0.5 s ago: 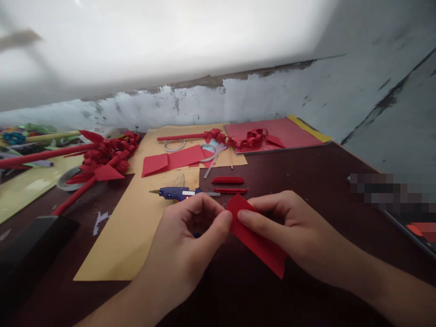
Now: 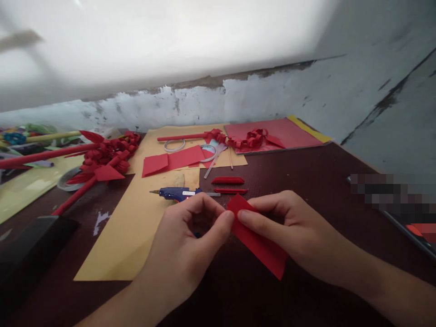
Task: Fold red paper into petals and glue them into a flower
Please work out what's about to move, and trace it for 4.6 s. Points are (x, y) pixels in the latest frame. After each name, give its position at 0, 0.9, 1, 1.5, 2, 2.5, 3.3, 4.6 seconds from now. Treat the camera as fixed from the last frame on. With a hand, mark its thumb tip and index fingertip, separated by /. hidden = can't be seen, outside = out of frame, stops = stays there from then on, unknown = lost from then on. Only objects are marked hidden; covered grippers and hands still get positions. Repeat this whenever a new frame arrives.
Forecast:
small folded red paper: (258, 237) (258, 238) (258, 239) (258, 240) (258, 240) (258, 243) (258, 247) (254, 236)
left hand: (233, 210)/(225, 228) (229, 211)/(228, 227) (230, 213)/(227, 229) (235, 216)/(229, 229) (228, 211)/(230, 224) (226, 216)/(228, 228) (226, 217)/(227, 230) (228, 221)/(234, 236)
right hand: (233, 221)/(238, 242) (232, 226)/(240, 243) (231, 227)/(247, 245) (233, 224)/(259, 249) (234, 229)/(243, 250) (233, 223)/(250, 250) (231, 230)/(251, 251) (234, 219)/(251, 245)

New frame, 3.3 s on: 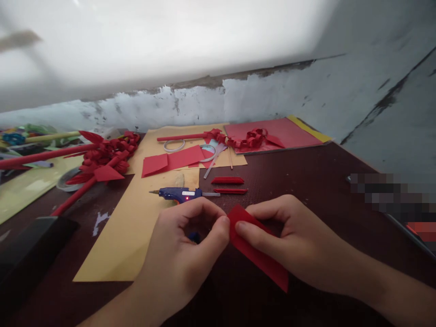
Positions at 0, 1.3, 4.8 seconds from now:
small folded red paper: (258, 248) (253, 237) (235, 239)
left hand: (225, 218)/(227, 231) (228, 222)/(233, 237) (229, 216)/(226, 213)
right hand: (230, 231)/(250, 252) (233, 220)/(250, 246) (259, 234)/(253, 221)

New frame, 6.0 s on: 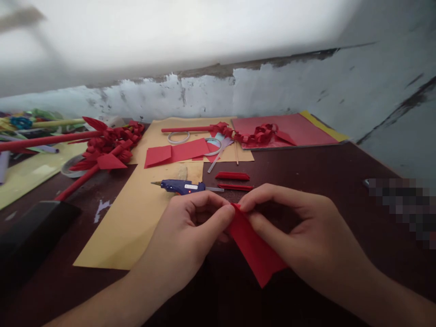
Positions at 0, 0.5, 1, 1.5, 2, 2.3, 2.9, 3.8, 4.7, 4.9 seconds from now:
small folded red paper: (255, 246) (255, 249) (251, 229) (265, 202) (255, 194) (249, 196) (232, 182) stops
left hand: (238, 204)/(239, 216) (235, 202)/(238, 214) (236, 198)/(237, 210) (244, 208)/(239, 216) (246, 220)/(245, 206) (247, 226)/(253, 224) (238, 211)/(241, 211) (237, 213)/(240, 213) (235, 214)/(242, 213) (233, 215)/(241, 214)
right hand: (249, 211)/(239, 216) (248, 215)/(236, 219) (237, 220)/(237, 195) (243, 207)/(245, 181) (246, 203)/(245, 169) (246, 198)/(246, 169) (242, 211)/(244, 189) (243, 210)/(235, 205) (248, 209)/(239, 213) (249, 211)/(240, 214)

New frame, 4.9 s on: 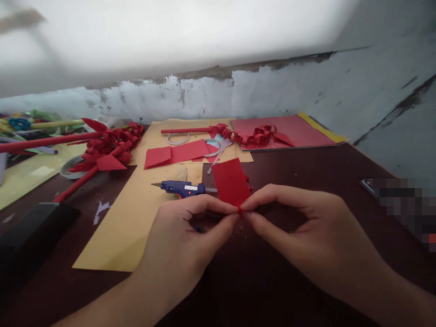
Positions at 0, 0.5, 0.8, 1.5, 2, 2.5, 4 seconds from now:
small folded red paper: (232, 183) (231, 184) (230, 184) (234, 184) (237, 185) (237, 185) (243, 189)
left hand: (233, 215)/(241, 214) (233, 215)/(241, 214) (235, 217)/(241, 215) (236, 215)/(242, 214) (236, 214)/(240, 216) (235, 214)/(240, 216) (241, 212)/(218, 203)
right hand: (250, 211)/(241, 215) (249, 212)/(239, 213) (248, 213)/(240, 213) (247, 209)/(247, 200) (247, 209)/(258, 197) (244, 209)/(256, 197) (236, 216)/(233, 194)

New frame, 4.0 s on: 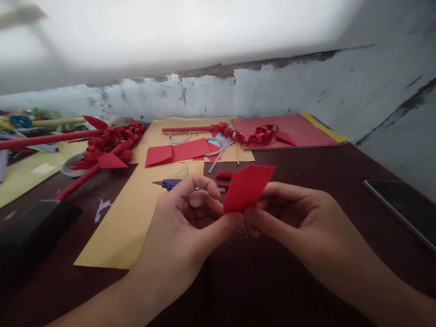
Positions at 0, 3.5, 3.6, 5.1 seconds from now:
small folded red paper: (246, 188) (256, 219) (258, 219) (260, 220)
left hand: (244, 211)/(220, 202) (248, 236)/(255, 245) (248, 235)/(253, 245) (249, 235)/(242, 242)

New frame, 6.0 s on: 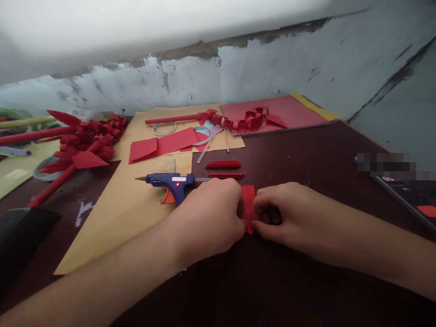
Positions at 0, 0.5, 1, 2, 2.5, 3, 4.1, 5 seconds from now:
left hand: (238, 222)/(232, 229) (238, 222)/(237, 228) (240, 223)/(239, 232) (234, 222)/(236, 235) (237, 221)/(236, 234) (243, 223)/(239, 233) stops

